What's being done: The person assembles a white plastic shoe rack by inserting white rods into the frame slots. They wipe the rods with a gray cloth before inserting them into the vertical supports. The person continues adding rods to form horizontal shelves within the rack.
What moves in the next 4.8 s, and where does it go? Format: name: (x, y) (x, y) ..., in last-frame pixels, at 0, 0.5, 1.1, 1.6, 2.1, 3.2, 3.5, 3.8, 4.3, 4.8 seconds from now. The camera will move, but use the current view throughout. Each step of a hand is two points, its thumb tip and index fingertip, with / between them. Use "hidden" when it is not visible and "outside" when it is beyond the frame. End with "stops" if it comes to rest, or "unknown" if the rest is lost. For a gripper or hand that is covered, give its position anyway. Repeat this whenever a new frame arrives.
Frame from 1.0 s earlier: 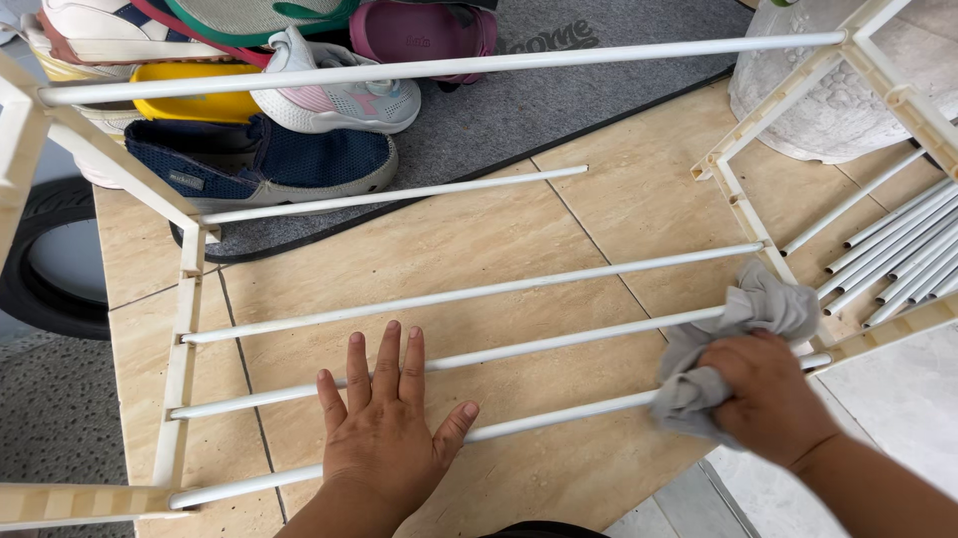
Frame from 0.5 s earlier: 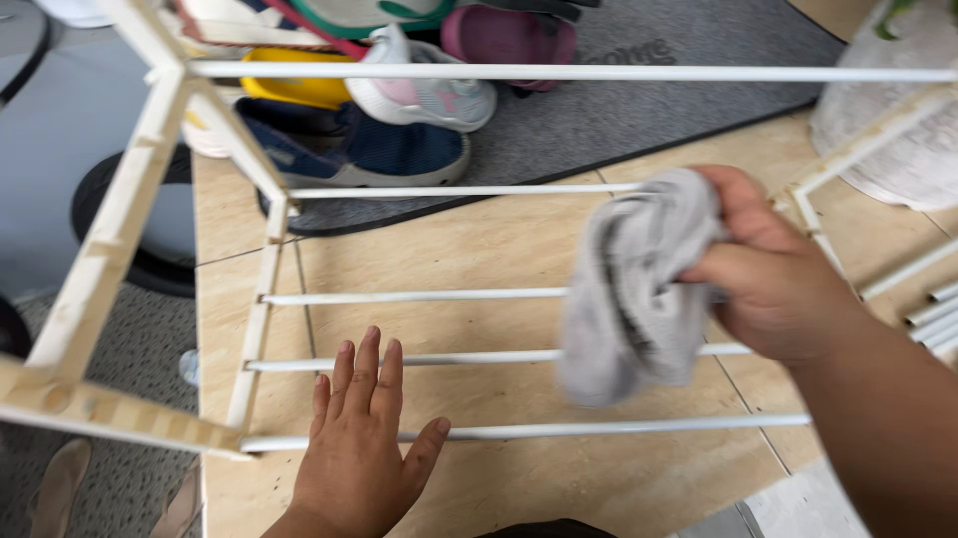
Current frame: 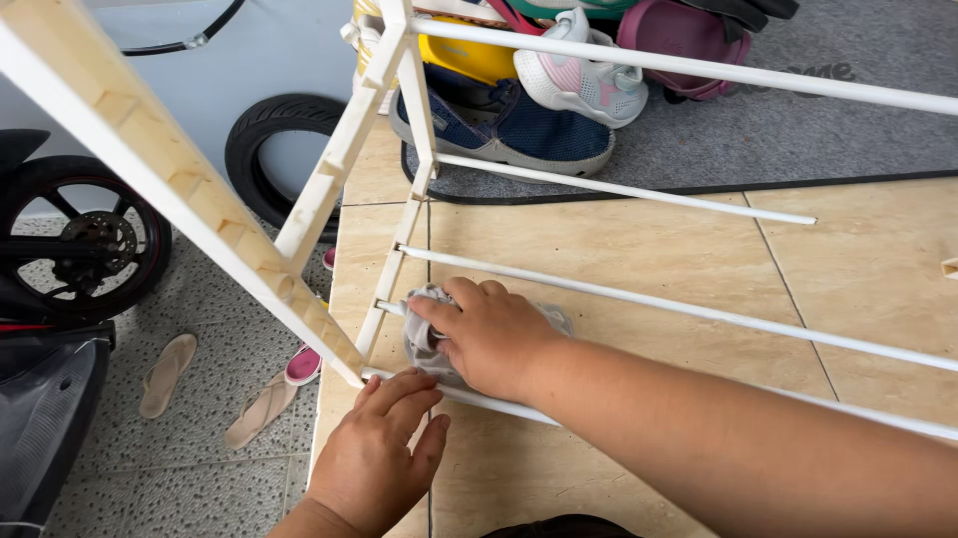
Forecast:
gray cloth: (464, 332) (610, 357) (956, 408) (854, 401) (754, 339) (658, 345) (741, 382) (916, 408) (799, 402) (836, 403)
left hand: (441, 419)/(436, 396) (550, 377)/(519, 289) (593, 401)/(555, 315) (650, 398)/(634, 285) (621, 360)/(572, 267) (612, 363)/(573, 267) (619, 360)/(571, 266) (615, 355)/(568, 265) (722, 430)/(713, 351) (745, 440)/(763, 414)
right hand: (441, 344)/(413, 296) (581, 376)/(564, 322) (921, 437)/(912, 370) (819, 414)/(814, 355) (741, 323)/(737, 272) (672, 355)/(660, 298) (746, 392)/(734, 342) (924, 404)/(922, 358) (834, 372)/(821, 368) outside

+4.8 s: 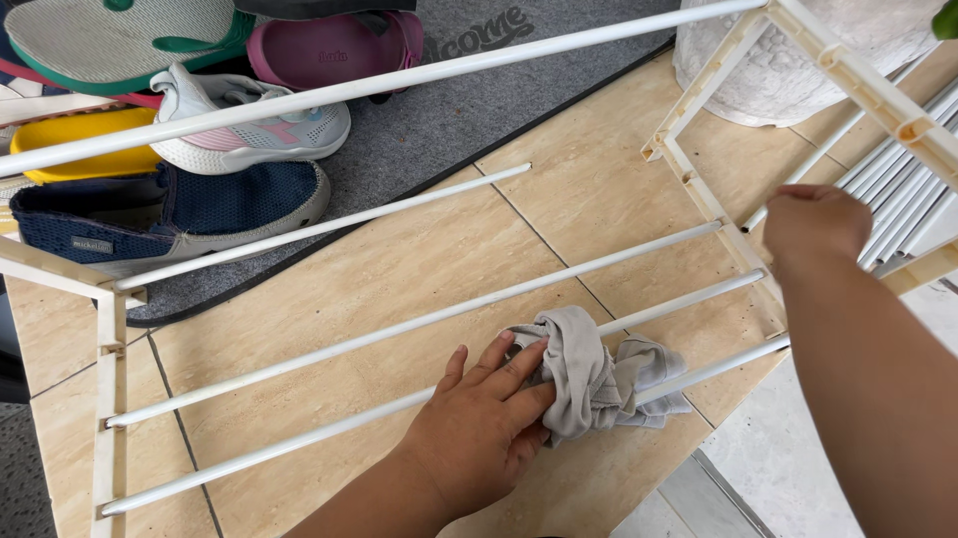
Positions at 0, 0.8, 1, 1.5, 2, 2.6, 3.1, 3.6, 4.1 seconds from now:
white rod: (838, 134) (864, 120) (805, 144) (624, 300) (511, 343) (390, 182) (588, 122) (601, 85) (611, 106)
left hand: (543, 436)/(554, 396) (516, 446)/(527, 396) (520, 411)/(518, 355) (429, 393)/(435, 378) (85, 424)/(87, 418) (282, 384)/(270, 360) (451, 452)/(446, 388) (454, 457)/(449, 399) (454, 457)/(449, 401)
right hand: (770, 201)/(774, 199) (805, 163)/(809, 168) (716, 184)/(717, 189) (492, 330)/(496, 343) (477, 311)/(471, 325) (478, 45)/(457, 74) outside/(651, 12) outside/(640, 5) (639, 25)/(644, 35)

